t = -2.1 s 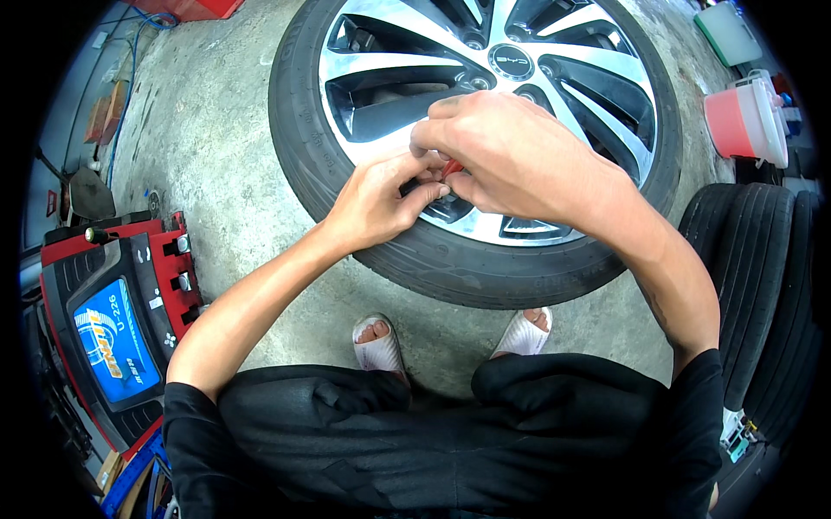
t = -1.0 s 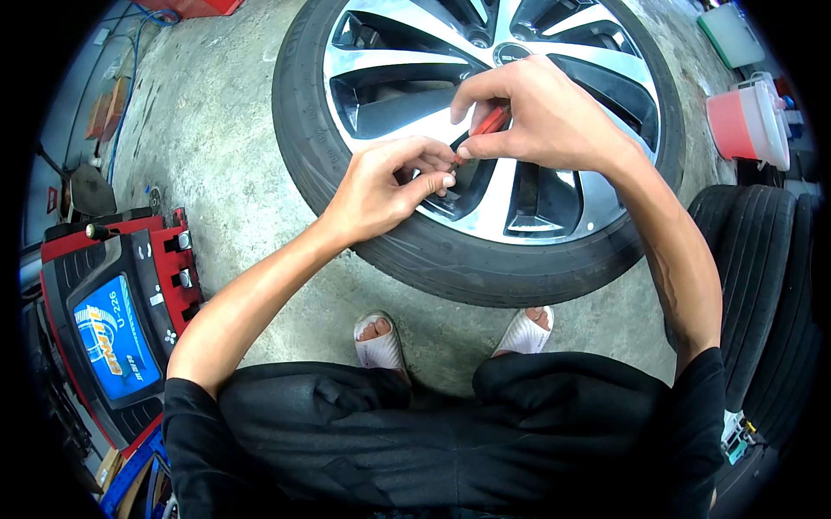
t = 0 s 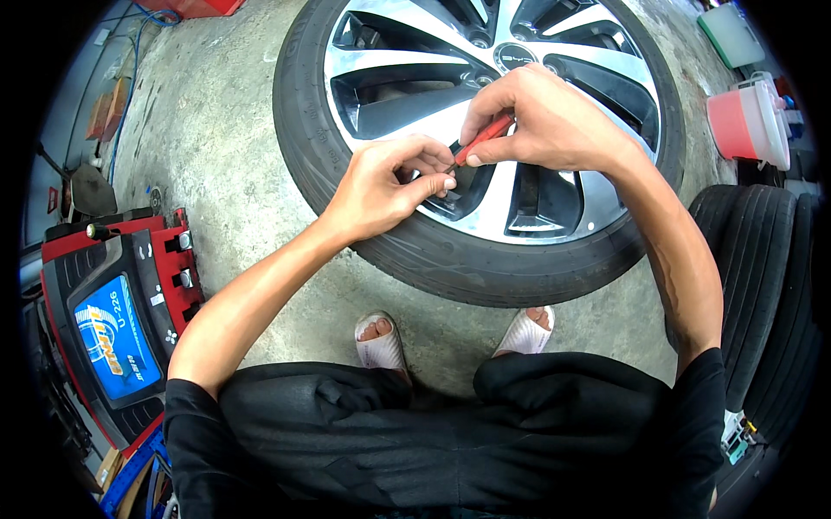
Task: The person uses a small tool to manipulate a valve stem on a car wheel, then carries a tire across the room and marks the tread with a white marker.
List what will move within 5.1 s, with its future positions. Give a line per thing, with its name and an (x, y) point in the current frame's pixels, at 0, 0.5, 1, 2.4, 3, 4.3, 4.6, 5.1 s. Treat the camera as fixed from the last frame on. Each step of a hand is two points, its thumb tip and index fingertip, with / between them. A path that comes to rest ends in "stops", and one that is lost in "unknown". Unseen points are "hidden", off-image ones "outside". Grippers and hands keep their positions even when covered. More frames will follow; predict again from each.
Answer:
right hand: (480, 157)/(478, 141) (481, 147)/(483, 132) (476, 148)/(479, 132) (481, 144)/(478, 143) (483, 157)/(473, 140) (491, 161)/(487, 149) (483, 159)/(494, 152) (473, 147)/(491, 145)

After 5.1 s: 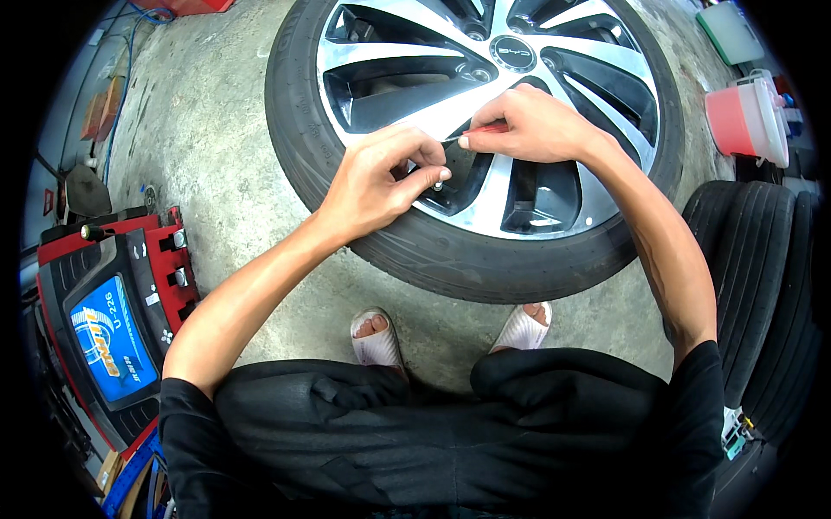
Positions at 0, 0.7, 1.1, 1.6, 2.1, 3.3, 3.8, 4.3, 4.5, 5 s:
left hand: (443, 174)/(436, 165) (439, 189)/(440, 183) (448, 187)/(443, 176) (454, 183)/(448, 174) (452, 186)/(445, 175) (449, 188)/(437, 178) (450, 186)/(440, 180) (448, 186)/(439, 178) (440, 186)/(439, 181) (431, 190)/(436, 183)

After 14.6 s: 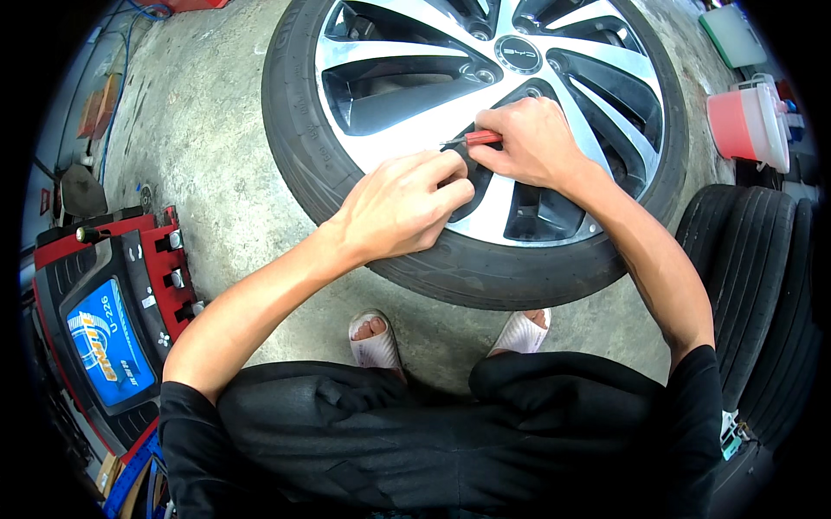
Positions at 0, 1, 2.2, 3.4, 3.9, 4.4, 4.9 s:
small red-handled valve core tool: (482, 138) (482, 138) (488, 187) hidden hidden hidden hidden
right hand: (478, 145)/(487, 136) (478, 146)/(487, 137) (469, 156)/(494, 153) unknown

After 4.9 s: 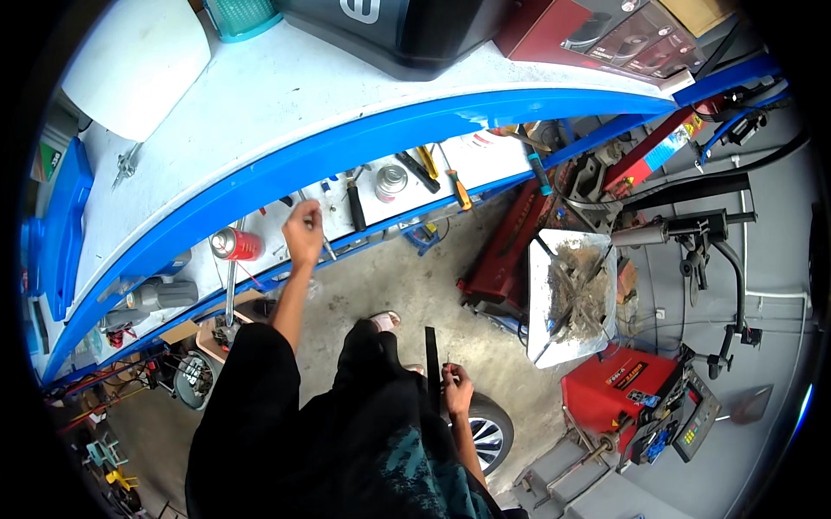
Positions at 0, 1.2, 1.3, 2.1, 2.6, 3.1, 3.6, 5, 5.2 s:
small red-handled valve core tool: (452, 376) (320, 205) (320, 205) (320, 205) hidden hidden hidden hidden hidden
left hand: (318, 214)/(319, 208) (330, 218)/(334, 220) (330, 221)/(332, 221) (381, 347)/(380, 349) (383, 364)/(378, 363) (425, 385)/(413, 380) (442, 436)/(450, 411) (415, 428)/(426, 409) (424, 430)/(436, 421)
right hand: (444, 367)/(444, 367) (448, 396)/(450, 386) (446, 397)/(449, 388) (424, 440)/(422, 439) (406, 459)/(402, 454) (420, 478)/(423, 478) (469, 446)/(470, 446) (454, 426)/(447, 422) (449, 441)/(448, 439)

